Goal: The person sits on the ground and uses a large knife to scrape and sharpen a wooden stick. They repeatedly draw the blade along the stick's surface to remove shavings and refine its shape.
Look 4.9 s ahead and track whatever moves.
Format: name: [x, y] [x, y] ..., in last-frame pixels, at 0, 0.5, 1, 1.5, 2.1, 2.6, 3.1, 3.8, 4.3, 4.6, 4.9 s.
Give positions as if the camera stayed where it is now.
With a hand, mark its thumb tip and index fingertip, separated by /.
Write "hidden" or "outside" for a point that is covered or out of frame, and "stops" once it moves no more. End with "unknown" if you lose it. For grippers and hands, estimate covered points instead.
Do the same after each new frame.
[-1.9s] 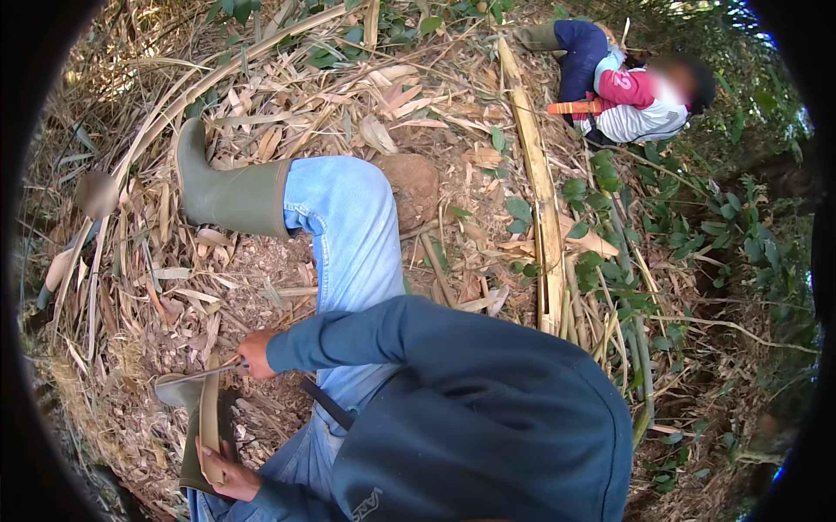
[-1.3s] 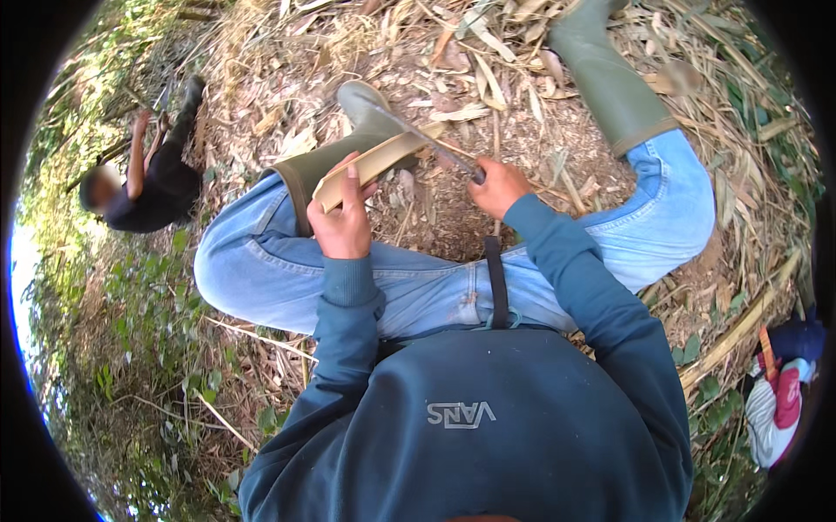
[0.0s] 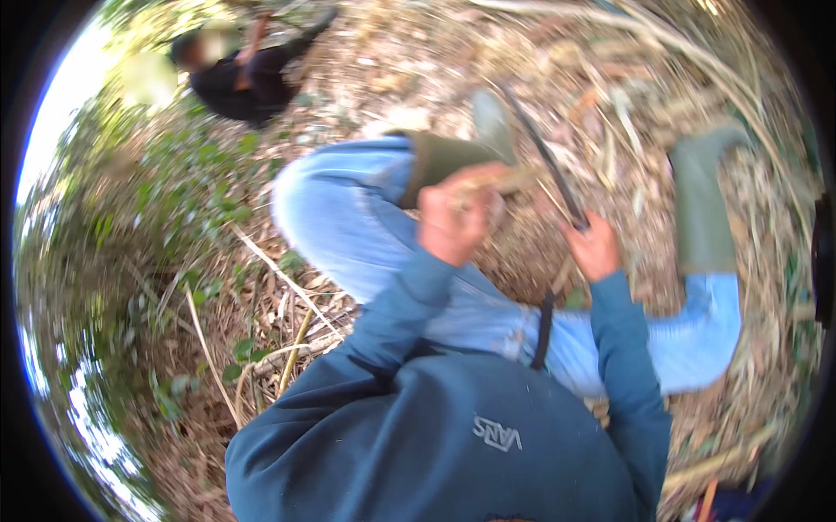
large knife with holes in the blade: [554, 172] [582, 164] [572, 166] [572, 170] [576, 177] stops
flat bamboo stick: [503, 184] [511, 181] [510, 179] [517, 179] [521, 181] stops
left hand: [490, 184]/[495, 173] [488, 175]/[492, 167] [493, 172]/[495, 164] [499, 172]/[499, 164] [508, 175]/[513, 167] [514, 179]/[518, 170] stops
right hand: [562, 223]/[576, 216] [588, 214]/[598, 211] [583, 213]/[588, 213] [584, 209]/[593, 204] [589, 216]/[596, 217] [590, 214]/[600, 213] stops

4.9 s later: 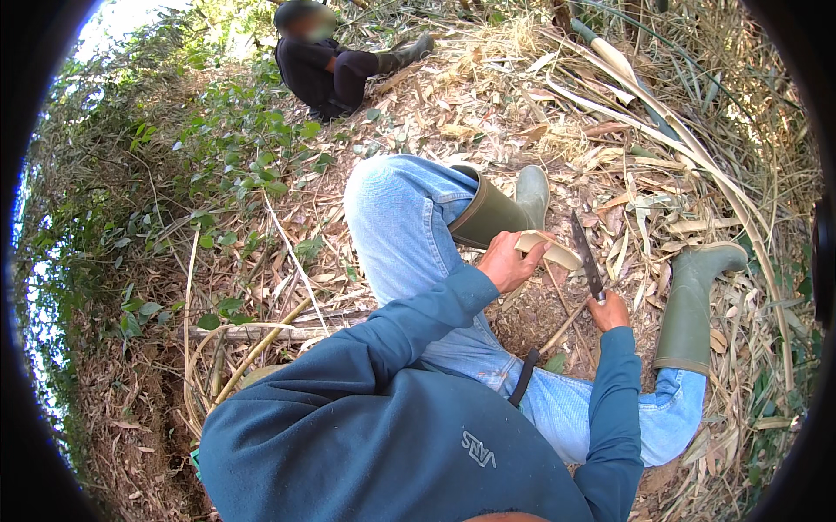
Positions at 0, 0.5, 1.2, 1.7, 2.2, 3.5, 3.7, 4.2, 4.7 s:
large knife with holes in the blade: [589, 264] [588, 264] [589, 264] [589, 264] [589, 263] [598, 269] [606, 252] [621, 244] [606, 254]
flat bamboo stick: [551, 249] [551, 249] [552, 249] [553, 249] [555, 251] [551, 236] [550, 230] [559, 232] [559, 247]
left hand: [543, 244]/[549, 238] [544, 244]/[549, 237] [544, 244]/[550, 237] [546, 244]/[549, 238] [546, 245]/[549, 239] [558, 241]/[558, 234] [557, 232]/[555, 223] [566, 240]/[568, 225] [570, 252]/[572, 236]
right hand: [591, 299]/[600, 302] [590, 298]/[600, 301] [590, 297]/[599, 300] [591, 298]/[601, 301] [591, 299]/[600, 300] [595, 293]/[599, 297] [600, 288]/[604, 293] [593, 299]/[596, 296] [566, 327]/[578, 318]

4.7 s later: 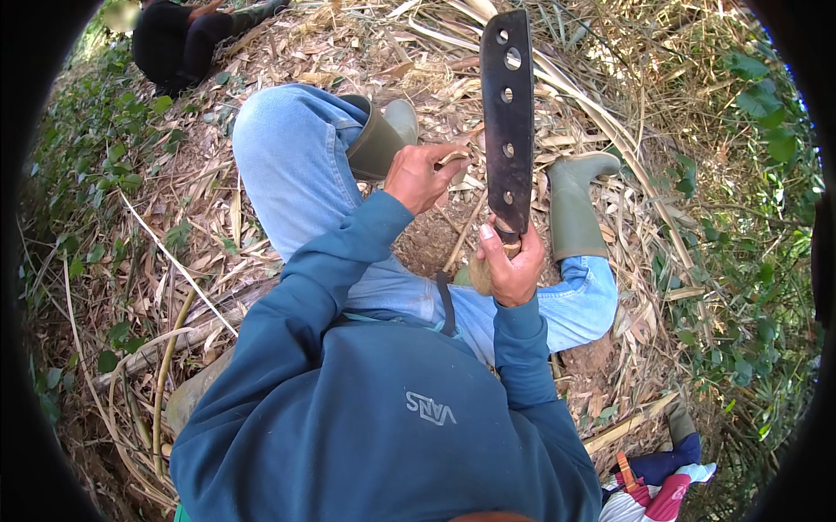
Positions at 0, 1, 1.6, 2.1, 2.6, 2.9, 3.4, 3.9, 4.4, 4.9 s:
large knife with holes in the blade: [509, 157] [519, 163] [489, 164] [431, 180] [407, 186] [408, 185] [413, 179] [424, 181] [430, 179] [461, 189]
flat bamboo stick: [455, 161] [448, 152] [445, 165] [426, 187] [434, 186] [435, 184] [440, 182] [447, 185] [417, 176] [426, 171]
left hand: [467, 163]/[464, 150] [446, 148]/[454, 137] [438, 159]/[444, 150] [414, 187]/[424, 175] [403, 193]/[423, 178] [404, 191]/[425, 177] [397, 173]/[391, 143] [500, 74]/[527, 21] [410, 167]/[420, 142] [385, 168]/[400, 158]
right hand: [486, 227]/[492, 219] [487, 231]/[493, 224] [462, 233]/[478, 220] [445, 248]/[461, 238] [437, 251]/[454, 233] [439, 248]/[455, 230] [445, 243]/[462, 225] [455, 240]/[466, 230] [449, 225]/[458, 222] [470, 225]/[475, 225]

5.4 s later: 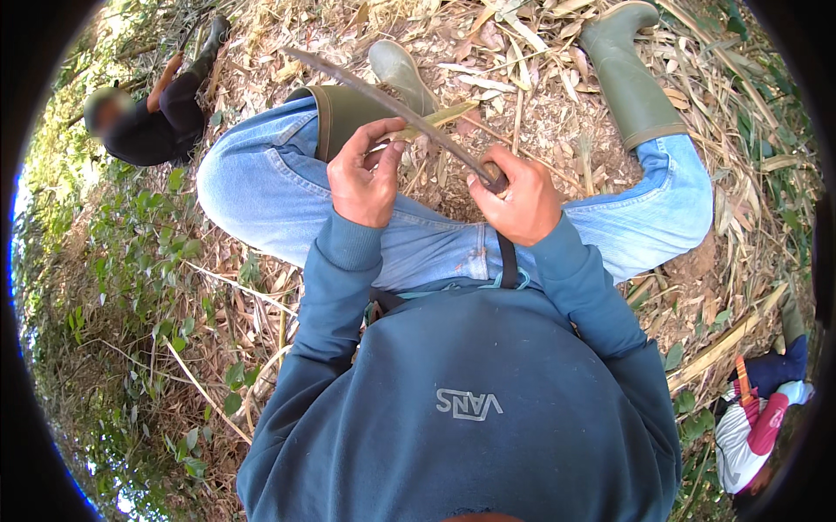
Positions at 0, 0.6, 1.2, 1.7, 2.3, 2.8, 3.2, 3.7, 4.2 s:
large knife with holes in the blade: [425, 127] [410, 152] [507, 129] [471, 150] [409, 160] [408, 158] [413, 156] [411, 156] [423, 143]
flat bamboo stick: [431, 121] [435, 129] [424, 125] [442, 128] [446, 134] [446, 133] [445, 135] [440, 131] [446, 123]
left hand: [397, 144]/[396, 124] [406, 151]/[408, 129] [412, 133]/[408, 117] [418, 146]/[419, 128] [416, 160]/[418, 136] [419, 160]/[420, 141] [417, 158]/[417, 135] [332, 62]/outside [356, 11]/outside
right hand: [477, 184]/[484, 173] [477, 200]/[484, 180] [534, 208]/[539, 214] [510, 215]/[521, 204] [483, 216]/[495, 191] [482, 213]/[494, 188] [490, 204]/[497, 181] [479, 198]/[489, 179] [487, 189]/[498, 169]

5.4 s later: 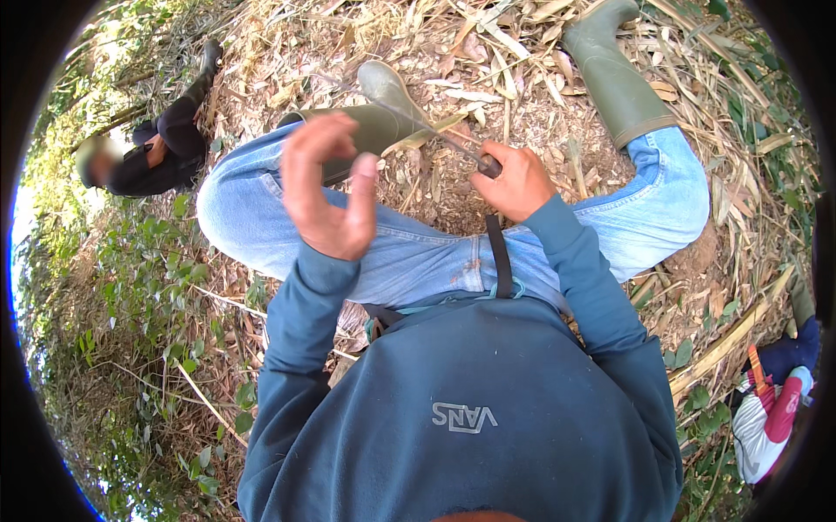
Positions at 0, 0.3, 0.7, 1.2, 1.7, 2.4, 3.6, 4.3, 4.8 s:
large knife with holes in the blade: [438, 133] [423, 139] [433, 138] [473, 123] [468, 100] [387, 166] [397, 164] [401, 157] [438, 131]
left hand: [367, 153]/[349, 118] [380, 155]/[382, 143] [369, 159]/[372, 147] [367, 150]/[366, 140] [376, 138]/[380, 124] [398, 157]/[403, 139] [407, 162]/[408, 138] [361, 63]/outside [346, 99]/[306, 65]
right hand: [478, 176]/[476, 159] [472, 177]/[480, 168] [478, 168]/[486, 160] [498, 154]/[506, 150] [498, 148]/[502, 139] [460, 211]/[472, 189] [467, 212]/[479, 190] [469, 199]/[476, 182] [481, 171]/[487, 160]

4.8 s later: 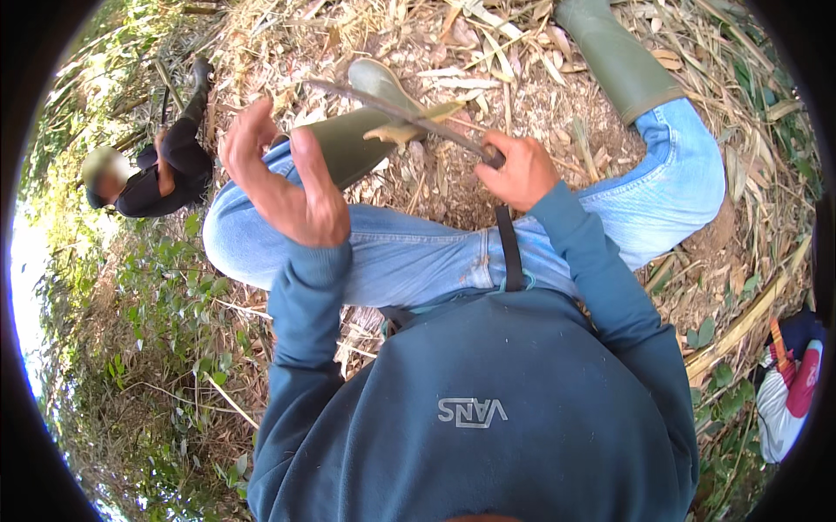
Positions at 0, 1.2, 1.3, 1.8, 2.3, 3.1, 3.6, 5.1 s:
large knife with holes in the blade: [434, 128] [402, 152] [389, 165] [389, 176] [393, 176] [391, 179] [386, 176] [487, 115]
flat bamboo stick: [411, 125] [412, 142] [417, 147] [420, 151] [421, 151] [419, 150] [419, 150] [389, 140]
left hand: [326, 119]/[278, 92] [379, 159]/[382, 135] [386, 166]/[386, 143] [393, 176]/[388, 154] [398, 176]/[391, 153] [393, 172]/[373, 158] [282, 295]/[245, 294] [342, 162]/[334, 154]
right hand: [483, 165]/[489, 152] [467, 203]/[475, 185] [464, 211]/[474, 192] [464, 221]/[474, 196] [468, 221]/[476, 196] [461, 207]/[467, 185] [463, 203]/[468, 183] [510, 142]/[518, 137]

